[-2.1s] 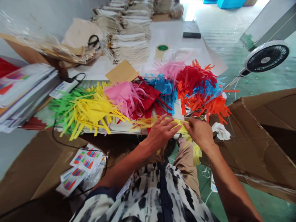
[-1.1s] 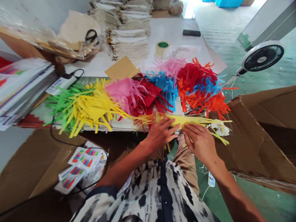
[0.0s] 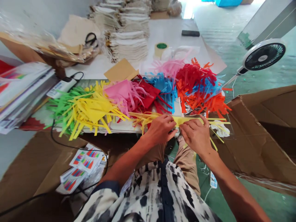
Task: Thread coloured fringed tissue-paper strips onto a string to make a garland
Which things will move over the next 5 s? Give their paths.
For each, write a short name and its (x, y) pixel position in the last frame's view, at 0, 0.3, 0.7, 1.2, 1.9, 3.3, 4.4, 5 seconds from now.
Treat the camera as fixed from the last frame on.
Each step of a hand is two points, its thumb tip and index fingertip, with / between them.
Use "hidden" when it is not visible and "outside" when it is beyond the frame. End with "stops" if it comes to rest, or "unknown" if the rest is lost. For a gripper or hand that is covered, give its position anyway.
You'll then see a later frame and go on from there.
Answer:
left hand: (175, 127)/(174, 126) (170, 126)/(169, 127) (165, 119)/(162, 121) (165, 118)/(162, 119) (171, 134)/(179, 129) (174, 122)/(173, 122) (172, 122)/(172, 122) (168, 119)/(165, 119)
right hand: (182, 128)/(180, 127) (184, 128)/(183, 128) (185, 124)/(188, 128) (184, 126)/(181, 121) (185, 132)/(181, 128) (181, 126)/(181, 123) (188, 126)/(187, 124) (187, 122)/(188, 124)

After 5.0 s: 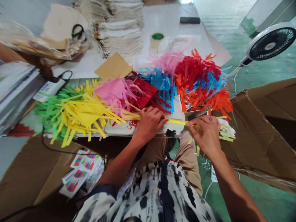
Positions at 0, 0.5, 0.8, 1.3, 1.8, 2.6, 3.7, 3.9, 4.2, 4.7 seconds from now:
yellow fringed tissue-paper strip: (177, 122) (176, 122) (178, 122) (177, 122) (179, 121) (180, 121) (177, 154) (173, 161) (163, 168) (158, 167)
left hand: (167, 120)/(163, 120) (167, 118)/(162, 119) (173, 122)/(176, 123) (167, 119)/(168, 120) (173, 118)/(171, 119) (170, 120)/(174, 120) (174, 166)/(176, 159) (176, 166)/(175, 159) (175, 158)/(171, 154) (167, 153)/(163, 148)
right hand: (188, 123)/(189, 124) (187, 122)/(189, 123) (189, 126)/(181, 123) (189, 127)/(185, 126) (185, 122)/(185, 122) (191, 124)/(187, 124) (186, 152)/(179, 153) (181, 150)/(181, 152) (175, 141)/(177, 146) (167, 141)/(166, 142)

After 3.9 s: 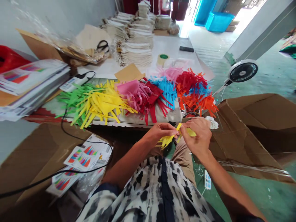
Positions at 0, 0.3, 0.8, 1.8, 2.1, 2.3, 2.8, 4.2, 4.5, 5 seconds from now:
yellow fringed tissue-paper strip: (176, 133) (171, 135) (168, 133) (142, 112) (145, 108) (144, 107) (143, 111) (156, 113) (157, 114) (159, 115)
left hand: (179, 132)/(177, 133) (179, 123)/(175, 125) (175, 120)/(170, 123) (151, 104)/(150, 105) (147, 102)/(147, 106) (146, 102)/(147, 106) (147, 103)/(148, 106) (168, 116)/(165, 117) (167, 117)/(165, 119) (169, 119)/(168, 120)
right hand: (182, 125)/(181, 127) (179, 116)/(179, 121) (174, 115)/(172, 117) (152, 81)/(151, 81) (150, 74)/(151, 74) (152, 76)/(152, 76) (152, 77)/(151, 76) (167, 111)/(167, 111) (168, 115)/(168, 113) (170, 117)/(171, 115)

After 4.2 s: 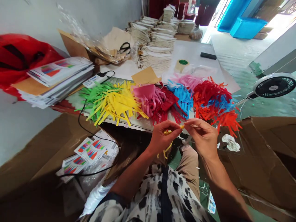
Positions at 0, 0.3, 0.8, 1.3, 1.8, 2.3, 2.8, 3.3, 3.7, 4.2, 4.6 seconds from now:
yellow fringed tissue-paper strip: (176, 129) (176, 130) (177, 132) (180, 133) (180, 135) (183, 133) (187, 129) (202, 76) (200, 84) stops
left hand: (185, 131)/(181, 130) (183, 132)/(181, 133) (186, 134)/(184, 135) (189, 135)/(186, 134) (191, 137)/(187, 132) (190, 134)/(185, 132) (187, 131)/(185, 134) (155, 112)/(156, 113) (124, 112)/(124, 110) (120, 107)/(121, 107) (115, 104)/(118, 104)
right hand: (185, 125)/(184, 125) (185, 128)/(185, 127) (187, 131)/(187, 130) (190, 132)/(192, 131) (191, 134)/(193, 132) (191, 133)/(191, 130) (195, 125)/(194, 126) (187, 93)/(185, 86) (179, 98)/(175, 88) (140, 110)/(132, 109) (120, 102)/(121, 104)

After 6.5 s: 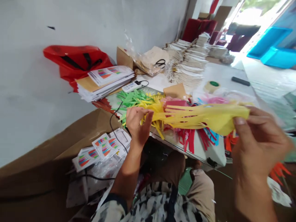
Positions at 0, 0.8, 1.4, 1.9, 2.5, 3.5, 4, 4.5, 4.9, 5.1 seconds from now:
yellow fringed tissue-paper strip: (215, 117) (269, 221) (227, 160) (226, 161) (221, 158) (233, 163) (227, 160) (232, 161) stops
left hand: (155, 113)/(155, 113) (288, 215)/(274, 205) (221, 154)/(224, 141) (215, 168)/(224, 167) (208, 149)/(205, 150) (227, 182)/(230, 166) (213, 166)/(217, 161) (223, 165)/(227, 164) (222, 161)/(222, 160) (226, 165)/(223, 160)
right hand: (233, 118)/(243, 115) outside/(262, 197) (233, 158)/(235, 160) (227, 180)/(224, 165) (233, 163)/(235, 169) (251, 171)/(250, 167) (235, 179)/(230, 170) (236, 173)/(230, 168) (231, 172)/(229, 166) (236, 170)/(230, 166)

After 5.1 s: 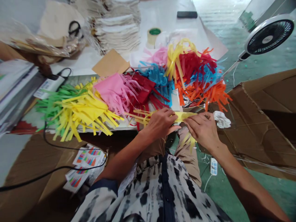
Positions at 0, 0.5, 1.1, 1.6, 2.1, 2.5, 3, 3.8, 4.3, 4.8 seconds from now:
yellow fringed tissue-paper strip: (180, 117) (177, 116) (176, 115) (176, 115) (172, 114) (181, 115) (177, 114) (177, 115) (181, 116) (178, 113)
left hand: (178, 124)/(176, 119) (171, 120)/(170, 120) (165, 115)/(163, 116) (167, 114)/(169, 109) (152, 111)/(157, 111) (174, 117)/(175, 117) (169, 113)/(167, 114) (170, 114)/(173, 116) (173, 115)/(173, 117) (174, 112)/(171, 113)
right hand: (186, 123)/(184, 121) (188, 120)/(186, 120) (185, 113)/(190, 118) (187, 117)/(184, 114) (190, 122)/(186, 117) (187, 120)/(185, 117) (187, 114)/(188, 116) (188, 121)/(179, 117) (189, 121)/(186, 119) (184, 114)/(185, 115)

